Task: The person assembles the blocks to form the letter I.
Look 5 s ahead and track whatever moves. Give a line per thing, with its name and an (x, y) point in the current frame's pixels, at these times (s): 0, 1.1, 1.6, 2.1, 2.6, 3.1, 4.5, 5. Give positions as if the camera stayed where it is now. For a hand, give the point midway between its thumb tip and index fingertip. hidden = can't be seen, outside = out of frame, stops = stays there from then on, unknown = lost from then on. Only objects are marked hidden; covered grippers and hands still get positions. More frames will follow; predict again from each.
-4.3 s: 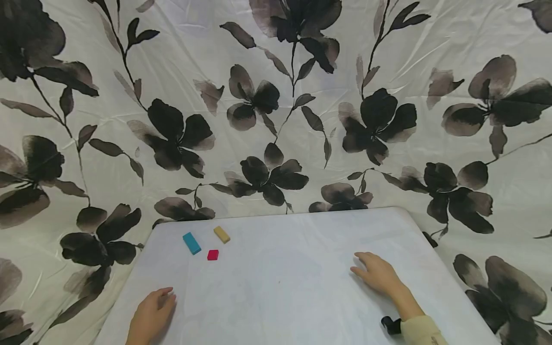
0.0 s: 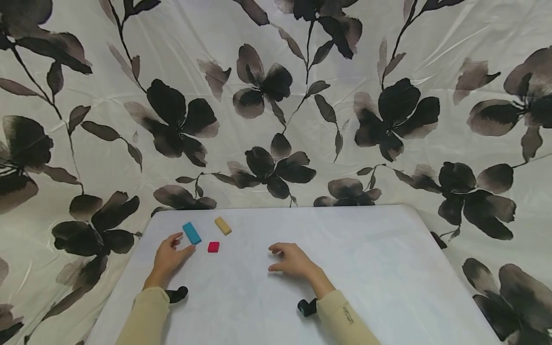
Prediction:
right hand: (261, 257) (253, 242) (244, 233) (231, 232) (223, 229) (222, 233) (227, 230) (231, 224)

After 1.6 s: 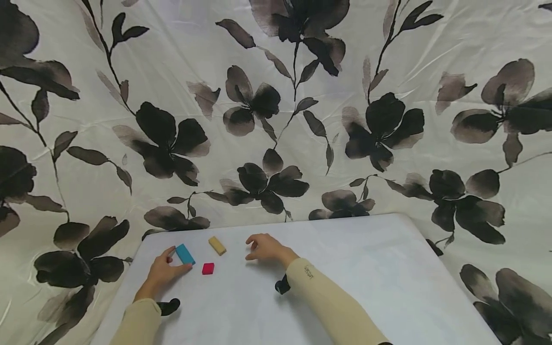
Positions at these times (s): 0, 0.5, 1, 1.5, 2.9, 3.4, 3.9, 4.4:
yellow wooden block: (217, 245) (217, 245) (217, 245) (217, 247) (221, 245) (225, 239) (233, 244) (240, 249)
right hand: (239, 250) (226, 249) (217, 247) (216, 251) (222, 247) (226, 241) (234, 245) (242, 250)

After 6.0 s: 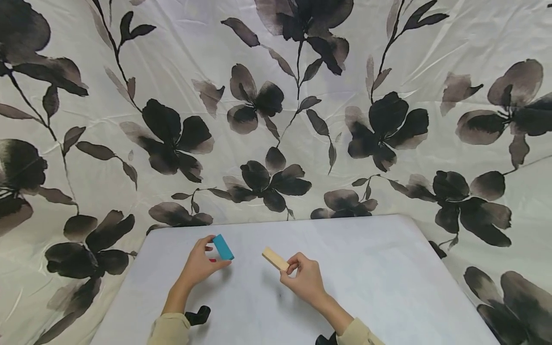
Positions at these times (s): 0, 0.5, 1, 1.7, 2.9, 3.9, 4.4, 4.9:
blue rectangular block: (223, 247) (234, 252) (248, 258) (263, 260) (281, 259) stops
yellow wooden block: (276, 260) (282, 267) (285, 275) (293, 283) (299, 284) (294, 287) stops
left hand: (216, 246) (227, 250) (242, 256) (257, 258) (274, 257) stops
right hand: (276, 267) (282, 277) (284, 285) (289, 293) (295, 292) (291, 295) (289, 297) (285, 299)

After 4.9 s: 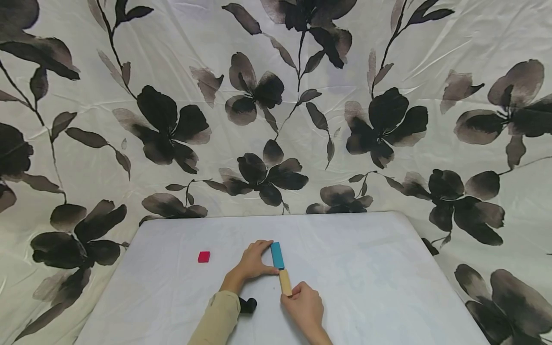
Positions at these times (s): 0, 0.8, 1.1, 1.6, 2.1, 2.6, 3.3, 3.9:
right hand: (280, 294) (278, 288) (279, 286) (278, 283) (275, 284) stops

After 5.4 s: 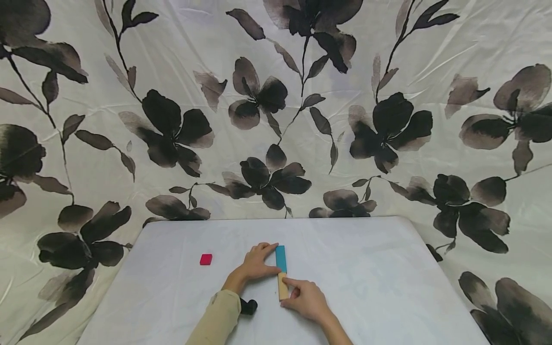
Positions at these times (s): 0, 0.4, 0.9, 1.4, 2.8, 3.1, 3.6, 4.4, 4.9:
left hand: (272, 254) (271, 249) (271, 253) (271, 253) (247, 250) (235, 250) (214, 250) (193, 257) (191, 258)
right hand: (273, 287) (276, 274) stops

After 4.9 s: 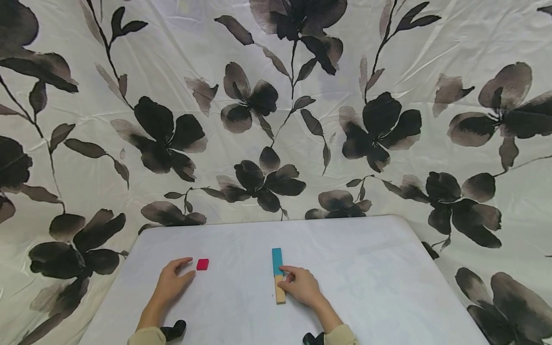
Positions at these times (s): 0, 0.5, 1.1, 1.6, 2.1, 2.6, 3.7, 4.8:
small red square block: (203, 265) (203, 265) (203, 263) (204, 263) (207, 261) (215, 256) (232, 251) (246, 246)
left hand: (187, 263) (190, 261) (193, 262) (195, 263) (199, 261) (207, 256) (223, 251) (237, 246)

